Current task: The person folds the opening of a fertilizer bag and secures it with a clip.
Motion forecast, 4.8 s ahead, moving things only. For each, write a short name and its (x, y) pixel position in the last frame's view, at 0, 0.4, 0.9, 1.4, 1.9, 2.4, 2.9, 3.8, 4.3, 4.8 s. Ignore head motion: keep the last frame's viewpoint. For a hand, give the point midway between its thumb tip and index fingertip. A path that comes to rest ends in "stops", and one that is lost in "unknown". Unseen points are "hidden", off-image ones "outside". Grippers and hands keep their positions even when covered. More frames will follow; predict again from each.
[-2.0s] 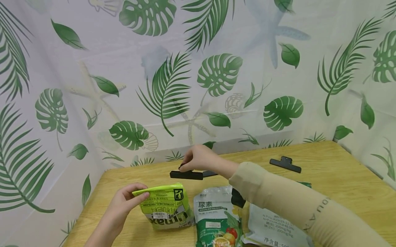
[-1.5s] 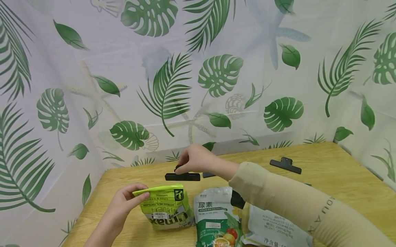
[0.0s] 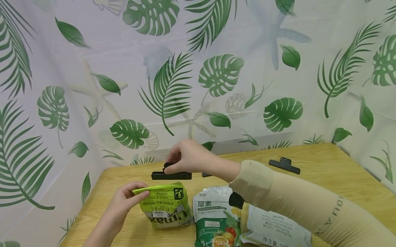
black bag clip: (171, 175) (170, 176) (167, 179) (162, 180) (160, 182) (159, 181) (157, 182) (159, 186) stops
right hand: (175, 166) (173, 167) (171, 171) (166, 172) (165, 176) (164, 177) (162, 176) (163, 178) stops

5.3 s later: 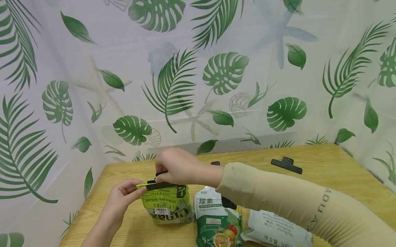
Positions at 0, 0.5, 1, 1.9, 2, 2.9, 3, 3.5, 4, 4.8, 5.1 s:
right hand: (169, 175) (168, 175) (167, 176) (166, 174) (166, 173) (167, 175) (167, 174) (171, 174) (178, 173) (184, 170) (186, 172)

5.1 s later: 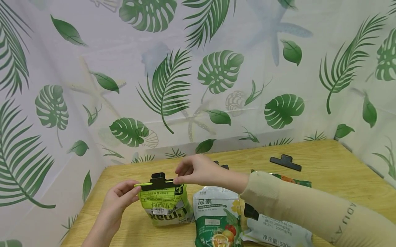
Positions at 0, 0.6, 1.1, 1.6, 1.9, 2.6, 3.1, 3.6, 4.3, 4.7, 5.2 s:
lime green Umax fertilizer bag: (165, 204) (165, 204) (165, 204) (165, 205) (165, 204) (165, 204) (165, 204) (164, 204) (162, 209) (161, 212) (161, 212)
left hand: (152, 180) (153, 180) (153, 180) (153, 181) (154, 182) (160, 186) (161, 189) (161, 188) (158, 189) stops
right hand: (183, 173) (186, 179) (186, 184) (188, 184) (188, 185) (188, 186) (192, 189) (190, 188) (188, 191) (185, 192) (188, 190)

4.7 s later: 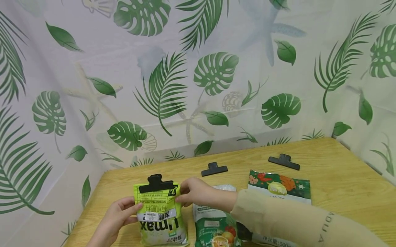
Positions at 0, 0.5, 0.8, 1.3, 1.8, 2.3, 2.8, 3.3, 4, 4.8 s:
black bag clip: (156, 185) (158, 186) (158, 185) (160, 185) (162, 187) (164, 187) (164, 186) (163, 186) (162, 187) (168, 186)
left hand: (155, 195) (155, 195) (156, 194) (156, 195) (158, 196) (160, 195) (160, 194) (160, 193) (157, 193) (150, 189)

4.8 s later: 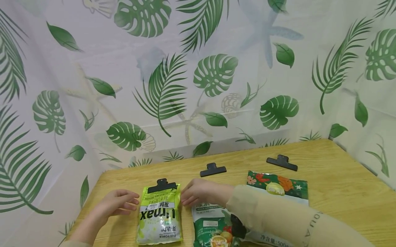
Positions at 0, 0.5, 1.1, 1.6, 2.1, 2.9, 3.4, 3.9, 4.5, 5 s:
left hand: (149, 189) (158, 185) (170, 181) (179, 179) (183, 179) (192, 187) (193, 189) (196, 187) (199, 189) (201, 191)
right hand: (188, 190) (194, 185) (205, 181) (213, 182) (222, 182) (235, 185) (238, 187) stops

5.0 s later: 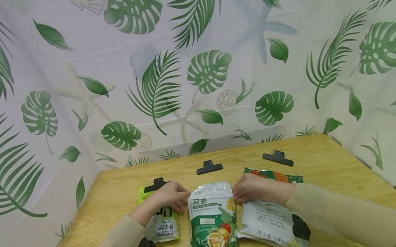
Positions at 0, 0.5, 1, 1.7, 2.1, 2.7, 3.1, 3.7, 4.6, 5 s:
white and green urea fertilizer bag: (212, 215) (212, 215) (213, 214) (212, 213) (212, 213) (211, 211) (210, 207) (209, 203) (210, 197) (210, 193)
left hand: (198, 189) (197, 187) (196, 185) (197, 187) (196, 186) (195, 182) (194, 178) (193, 172) (192, 169) (193, 167)
right hand: (236, 185) (234, 186) (234, 185) (232, 183) (233, 182) (232, 178) (232, 173) (232, 167) (234, 161) (233, 157)

